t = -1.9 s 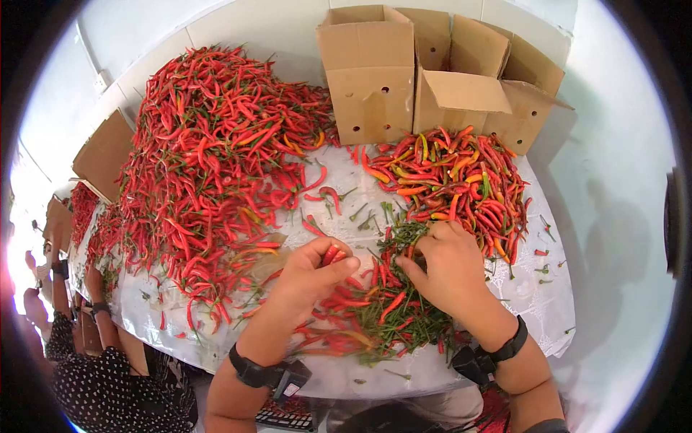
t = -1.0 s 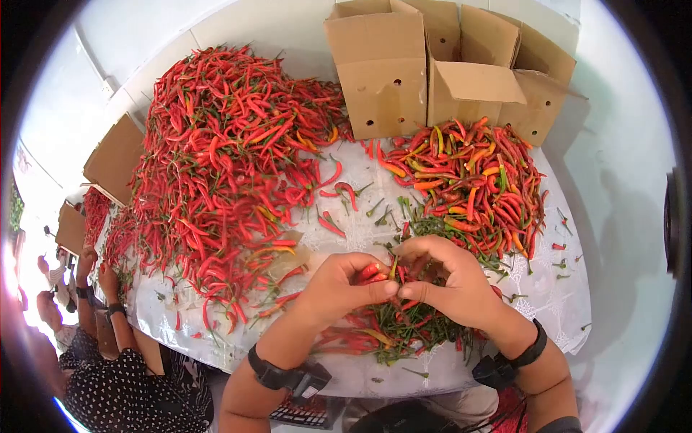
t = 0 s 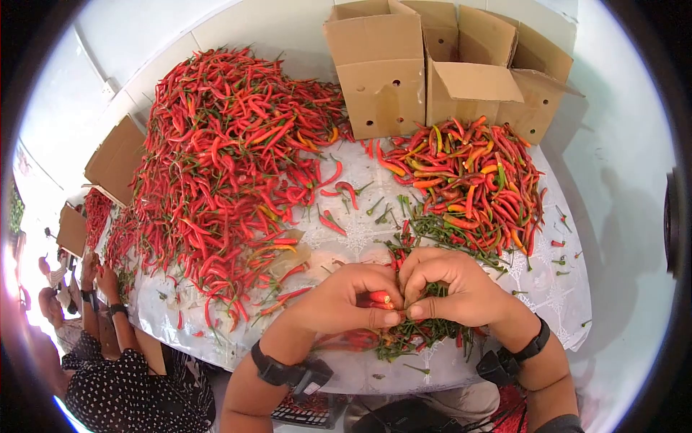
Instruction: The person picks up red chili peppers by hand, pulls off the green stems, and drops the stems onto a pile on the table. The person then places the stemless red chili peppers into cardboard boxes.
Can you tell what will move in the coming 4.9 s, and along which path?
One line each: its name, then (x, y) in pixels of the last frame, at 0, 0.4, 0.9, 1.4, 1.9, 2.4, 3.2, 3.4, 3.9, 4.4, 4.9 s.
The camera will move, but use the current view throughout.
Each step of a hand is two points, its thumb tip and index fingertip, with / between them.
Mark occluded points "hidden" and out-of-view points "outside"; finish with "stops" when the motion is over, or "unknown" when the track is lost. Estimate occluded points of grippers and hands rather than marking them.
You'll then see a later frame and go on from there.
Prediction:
bunch of stemless red chilies: (377, 299) (375, 281) (274, 370) (233, 394) (348, 258) (368, 285) (372, 274) (351, 262) (328, 247) (303, 315) (261, 399)
orange-red chili: (398, 311) (390, 285) hidden hidden hidden hidden hidden hidden hidden hidden hidden
red chili: hidden hidden hidden hidden (401, 263) (398, 289) (389, 280) hidden hidden hidden hidden
left hand: (398, 326)/(397, 317) (393, 296)/(386, 293) (301, 386)/(295, 374) (253, 402)/(248, 393) (382, 270)/(373, 250) (397, 300)/(395, 286) (393, 287)/(384, 285) (371, 263)/(361, 266) (345, 252)/(351, 248) (335, 338)/(329, 328) (276, 411)/(267, 400)
right hand: (409, 317)/(416, 306) (415, 285)/(423, 280) (428, 265)/(439, 256) (432, 271)/(439, 266) (420, 268)/(423, 257) (406, 288)/(412, 280) (418, 286)/(423, 281) (415, 293)/(424, 291) (423, 272)/(425, 259) (421, 283)/(414, 273) (406, 294)/(399, 281)

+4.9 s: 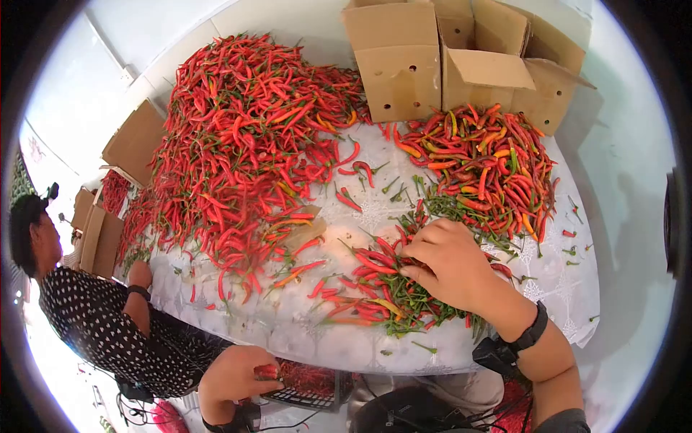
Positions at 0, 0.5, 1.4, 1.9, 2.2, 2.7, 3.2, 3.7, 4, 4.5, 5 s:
bunch of stemless red chilies: (267, 371) (368, 220) (381, 241) (365, 229) (364, 226) (386, 236) (392, 251) (384, 262) (353, 211) (376, 224) (386, 235)
red chili: hidden hidden (405, 249) (372, 248) (367, 228) hidden hidden hidden hidden hidden hidden
red chili: hidden hidden hidden hidden hidden (418, 238) (406, 256) (405, 276) hidden hidden hidden
left hand: (281, 385)/(273, 374) (393, 228)/(389, 228) (409, 253)/(408, 249) (378, 221)/(387, 233) (370, 201)/(383, 210) (407, 247)/(401, 245) (414, 271)/(409, 261) (403, 288)/(406, 280) (371, 213)/(369, 213) (387, 220)/(392, 220) (405, 244)/(403, 236)
right hand: (417, 269)/(411, 255) (414, 268)/(413, 256) (419, 257)/(427, 246) (440, 233)/(440, 226) (450, 263)/(446, 252) (433, 263)/(433, 254) (425, 262)/(430, 248) (432, 293)/(434, 286) (435, 238)/(439, 230) (421, 248)/(428, 242) (415, 259)/(421, 250)

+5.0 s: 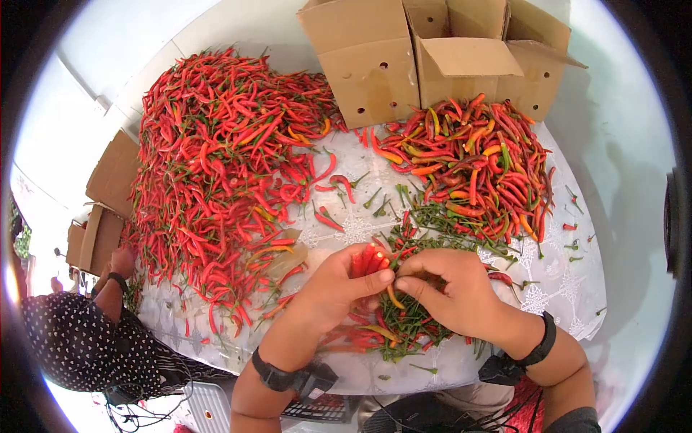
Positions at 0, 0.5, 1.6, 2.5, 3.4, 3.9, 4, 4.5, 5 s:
bunch of stemless red chilies: (369, 262) (371, 269) (368, 264) (355, 251) (319, 218) hidden outside hidden hidden
yellow-orange chili: (394, 297) (394, 311) (394, 303) (502, 162) hidden hidden hidden hidden hidden
left hand: (390, 272)/(388, 260) (394, 288)/(391, 271) (392, 275)/(393, 263) (371, 263)/(375, 243) (344, 227)/(340, 188) unknown
right hand: (402, 287)/(409, 276) (403, 279)/(408, 268) (398, 289)/(399, 264) (514, 172)/(518, 163) (432, 267)/(430, 250) (441, 295)/(425, 285) (443, 287)/(430, 277) (440, 271)/(431, 258) (427, 282)/(438, 273)

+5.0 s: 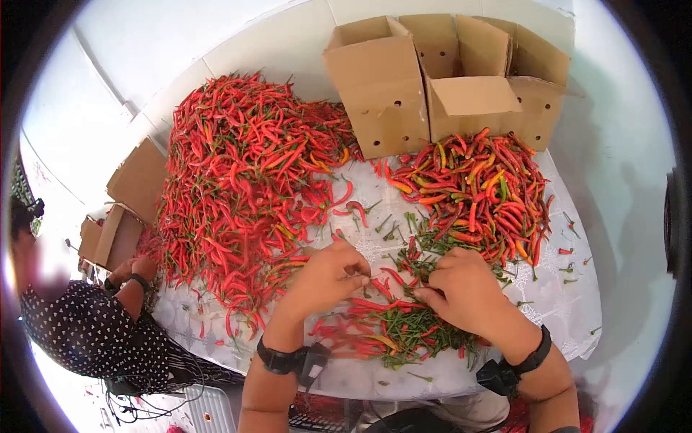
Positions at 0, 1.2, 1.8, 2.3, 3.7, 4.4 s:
bunch of stemless red chilies: hidden (400, 283) (402, 294) (367, 253) (372, 285) (376, 272)
left hand: (365, 286)/(366, 271) (402, 287)/(405, 275) (403, 299)/(408, 288) (369, 253)/(376, 249) (397, 290)/(396, 286) (380, 269)/(388, 262)
right hand: (426, 297)/(436, 290) (414, 287)/(422, 277) (414, 293)/(418, 288) (411, 300)/(414, 287) (424, 277)/(432, 272) (434, 305)/(443, 295)

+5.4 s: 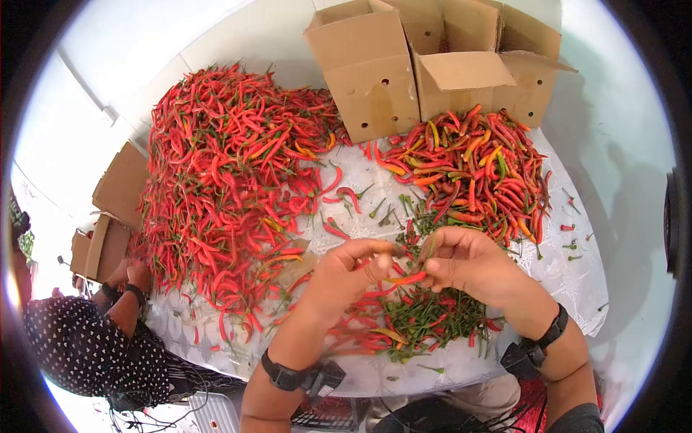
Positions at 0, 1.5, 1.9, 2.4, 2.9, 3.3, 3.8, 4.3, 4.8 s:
bunch of stemless red chilies: (365, 261) (360, 261) (380, 278) (380, 281) (378, 282) (379, 295) (376, 286) (373, 298) (358, 270)
red chili with orange end: (407, 279) (438, 234) hidden hidden hidden hidden hidden hidden hidden
left hand: (392, 257)/(396, 254) (388, 258)/(393, 256) (400, 282)/(396, 268) (409, 289)/(404, 271) (408, 289)/(404, 279) (406, 312)/(404, 300) (400, 296)/(396, 291) (399, 317)/(397, 307) (359, 272)/(366, 274)
right hand: (430, 262)/(421, 256) (446, 247)/(449, 223) (463, 228)/(464, 197) (418, 284)/(422, 272) (418, 280)/(427, 270) (416, 305)/(419, 297) (421, 292)/(425, 282) (410, 309)/(415, 297) (420, 278)/(422, 266)

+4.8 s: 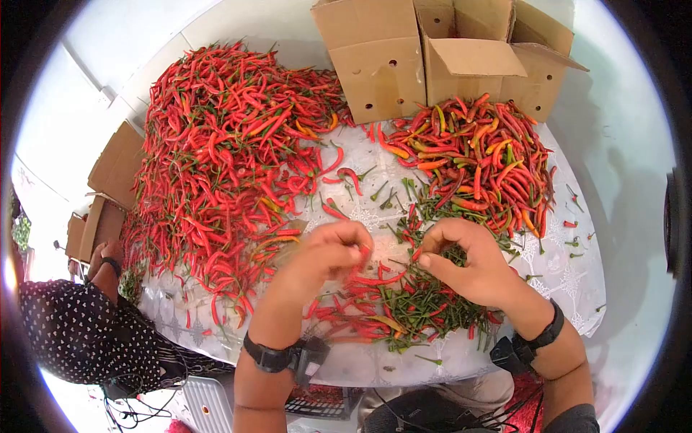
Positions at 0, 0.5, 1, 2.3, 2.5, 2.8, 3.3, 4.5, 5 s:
bunch of stemless red chilies: (359, 253) (330, 224) (332, 227) (367, 276) (364, 271) (356, 282) (229, 197) hidden hidden
long red chili: hidden hidden (388, 238) (384, 315) (385, 304) (355, 296) hidden hidden hidden
left hand: (361, 255)/(367, 258) (350, 215)/(349, 224) (355, 218)/(357, 218) (398, 295)/(397, 291) (397, 285)/(399, 279) (380, 252)/(387, 255) (206, 148)/(218, 152) outside (343, 338)/(334, 284)
right hand: (423, 265)/(426, 252) (403, 287)/(397, 276) (408, 269)/(415, 259) (416, 270)/(409, 274) (418, 256)/(408, 263) (456, 220)/(449, 218) (480, 239)/(480, 227) (502, 260)/(507, 240) (505, 237)/(507, 235)

